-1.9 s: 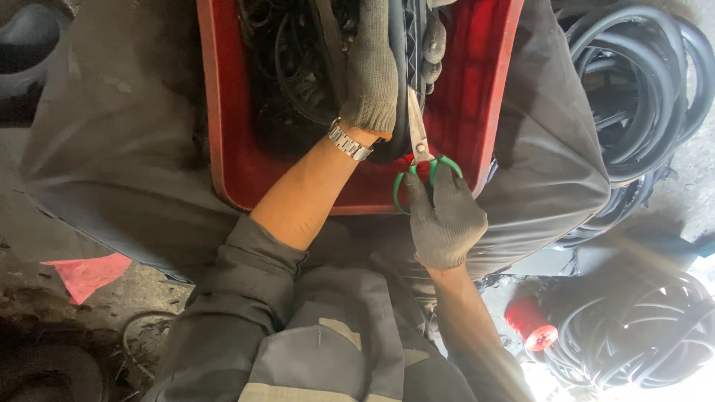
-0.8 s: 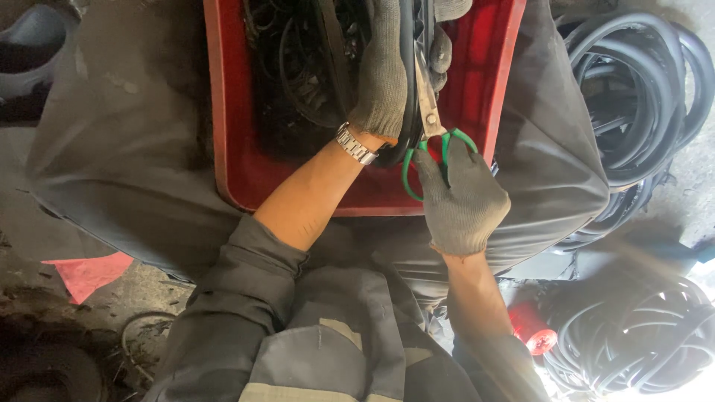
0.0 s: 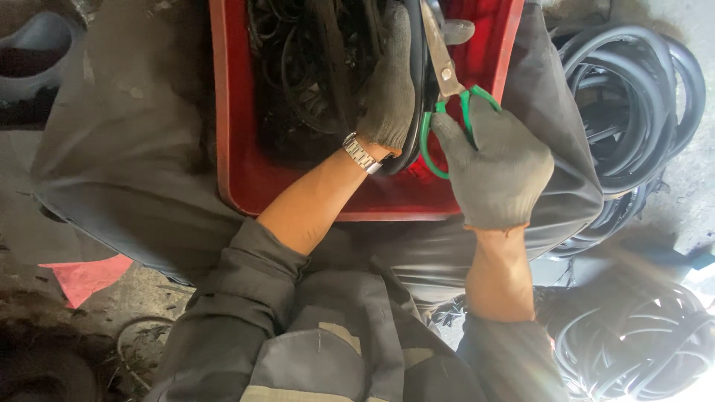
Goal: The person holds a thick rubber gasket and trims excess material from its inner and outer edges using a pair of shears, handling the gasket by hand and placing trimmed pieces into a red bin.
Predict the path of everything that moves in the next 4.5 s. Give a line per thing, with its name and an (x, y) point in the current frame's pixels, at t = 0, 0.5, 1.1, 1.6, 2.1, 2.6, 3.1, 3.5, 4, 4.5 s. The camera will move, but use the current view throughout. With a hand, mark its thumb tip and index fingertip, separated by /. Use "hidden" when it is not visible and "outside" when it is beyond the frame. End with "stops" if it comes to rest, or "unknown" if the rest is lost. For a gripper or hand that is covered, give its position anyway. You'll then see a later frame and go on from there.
green-handled shears: (447, 77) (445, 57) (457, 10) (458, 26) (511, 74) (503, 96) (469, 147) (426, 177) (424, 170) (419, 162)
thick black rubber gasket: (421, 69) (420, 67) (429, 60) (446, 67) (451, 57) (452, 52) (422, 73) (429, 50) (409, 61) (405, 68)
left hand: (422, 51)/(440, 42) (407, 39)/(448, 40) (408, 23)/(444, 57) (424, 32)/(475, 73) (421, 39)/(476, 70) (428, 50)/(459, 53) outside outside outside/(423, 4) outside/(423, 4)
right hand: (435, 119)/(467, 107) (436, 100)/(469, 95) (453, 60)/(474, 48) outside (520, 100)/(532, 108) (482, 133)/(491, 114) (430, 178)/(440, 163) (415, 166)/(420, 146) (415, 196)/(438, 179) (406, 186)/(434, 168)

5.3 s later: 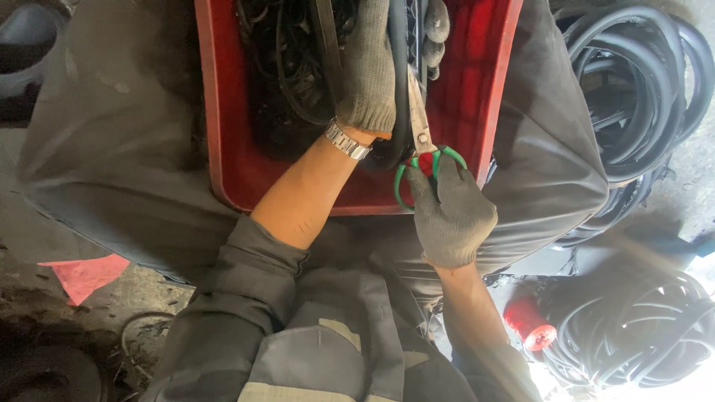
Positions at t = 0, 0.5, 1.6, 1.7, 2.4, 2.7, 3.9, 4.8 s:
green-handled shears: (423, 141) (429, 123) (455, 59) (459, 50) outside outside (466, 143) (413, 176)
thick black rubber gasket: (407, 58) (411, 59) (425, 60) (429, 59) (428, 55) (431, 56) hidden (416, 62)
left hand: outside/(425, 25) outside/(434, 30) (406, 9)/(444, 11) (412, 9)/(449, 14) (410, 5)/(450, 39) (415, 9)/(449, 49) unknown
right hand: (411, 168)/(437, 155) (416, 156)/(442, 143) (442, 110)/(475, 109) (446, 103)/(478, 100) (458, 45)/(495, 51) (476, 11)/outside (427, 178)/(432, 167) (414, 204)/(428, 182)

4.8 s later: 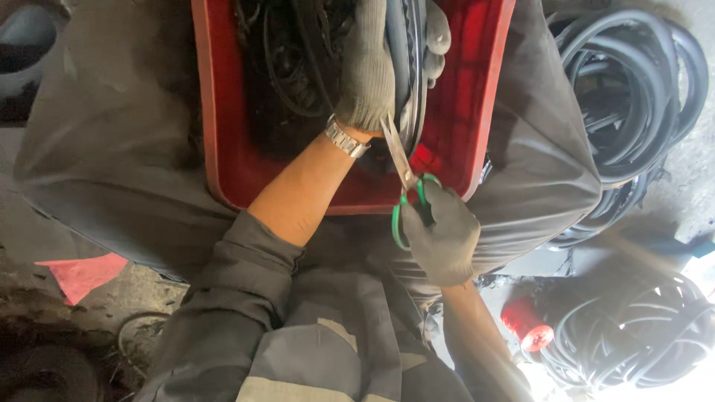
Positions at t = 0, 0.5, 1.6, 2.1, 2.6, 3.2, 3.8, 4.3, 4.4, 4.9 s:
green-handled shears: (408, 178) (413, 172) (459, 158) (426, 176) (425, 166) (426, 157) (443, 163) (453, 166) (434, 171) (422, 169)
left hand: outside/(429, 35) outside/(418, 21) outside/(421, 32) outside/(416, 31) outside/(427, 30) outside/(429, 36) outside/(425, 26) outside/(432, 41) outside/(427, 38) outside/(415, 24)
right hand: (409, 204)/(422, 183) (425, 200)/(418, 185) (454, 180)/(438, 177) (428, 198)/(437, 180) (432, 193)/(431, 185) (431, 182)/(418, 181) (443, 185)/(421, 183) (446, 190)/(437, 184) (437, 196)/(437, 187) (412, 197)/(434, 189)

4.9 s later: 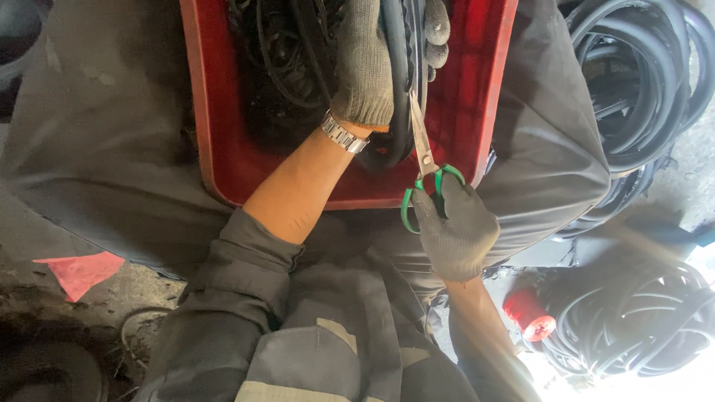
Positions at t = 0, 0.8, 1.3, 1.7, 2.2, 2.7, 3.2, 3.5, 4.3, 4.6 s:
green-handled shears: (427, 162) (419, 153) (420, 144) (420, 135) (423, 117) (434, 81) (453, 48) (458, 14) (492, 19) (553, 98)
thick black rubber gasket: (406, 61) (402, 62) (401, 58) (400, 57) (399, 58) (411, 61) (421, 62) (423, 59) (434, 64) (427, 63)
left hand: outside/(422, 5) outside/(414, 8) outside/(411, 12) outside/(408, 23) outside/(417, 22) (388, 4)/(429, 19) (409, 10)/(437, 24) outside/(445, 9) (394, 10)/(461, 53) (383, 14)/(445, 41)
right hand: (416, 191)/(439, 183) (407, 179)/(438, 163) (407, 172)/(437, 158) (408, 165)/(439, 152) (409, 151)/(440, 139) (420, 126)/(452, 122) (445, 98)/(475, 103) (455, 73)/(485, 71) (614, 41)/(625, 38) (634, 86)/(637, 86)

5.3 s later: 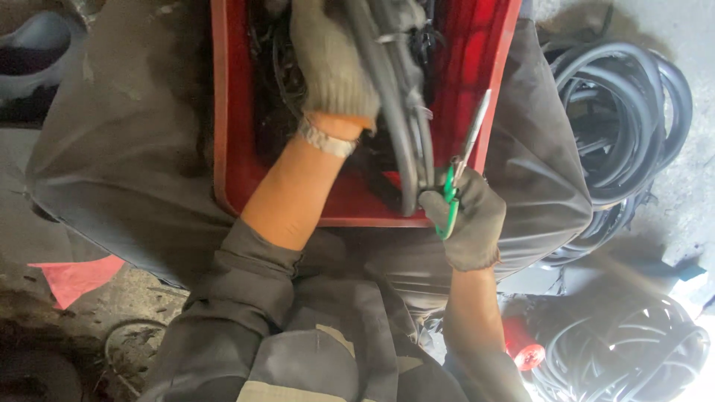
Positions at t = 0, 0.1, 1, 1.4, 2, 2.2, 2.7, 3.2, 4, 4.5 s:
green-handled shears: (458, 168) (460, 165) (418, 173) (414, 169) (415, 159) (419, 146) (429, 181) (451, 163) (381, 180) (383, 161)
thick black rubber gasket: (400, 95) (407, 90) (396, 82) (396, 84) (396, 83) (396, 87) (381, 89) (390, 82) (343, 83) (358, 84)
left hand: outside outside (356, 7)/(406, 24) (356, 23)/(399, 29) (359, 30)/(403, 27) (325, 37)/(410, 41) (329, 10)/(372, 21) (346, 37)/(356, 24) (275, 12)/(294, 12) (321, 33)/(326, 25)
right hand: (426, 195)/(434, 180) (427, 197)/(432, 181) (408, 199)/(431, 185) (405, 193)/(430, 176) (406, 185)/(429, 171) (416, 177)/(432, 163) (423, 203)/(428, 189) (450, 188)/(424, 183) (372, 205)/(392, 191) (370, 187)/(390, 183)

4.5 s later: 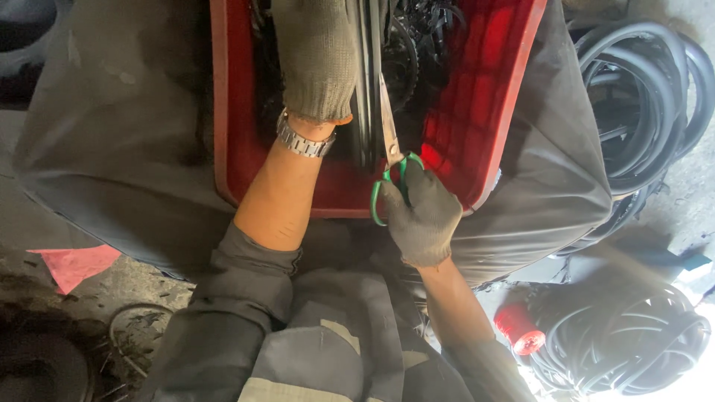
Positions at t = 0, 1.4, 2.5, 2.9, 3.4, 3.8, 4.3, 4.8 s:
green-handled shears: (393, 152) (440, 37) (429, 172) (413, 173) (410, 160) (409, 155) (424, 128) (420, 154)
thick black rubber gasket: (368, 67) (406, 74) (466, 86) (393, 61) (396, 63) (395, 65) (414, 66) (407, 65)
left hand: (329, 8)/(334, 0) outside outside outside (367, 2)/outside (379, 1)/outside (407, 6)/(412, 1) outside
right hand: (379, 180)/(400, 176) (446, 60)/(449, 53) (422, 171)/(433, 148) (413, 199)/(424, 177) (402, 191)/(418, 173) (396, 183)/(416, 167) (414, 162)/(431, 142) (419, 183)/(424, 162)

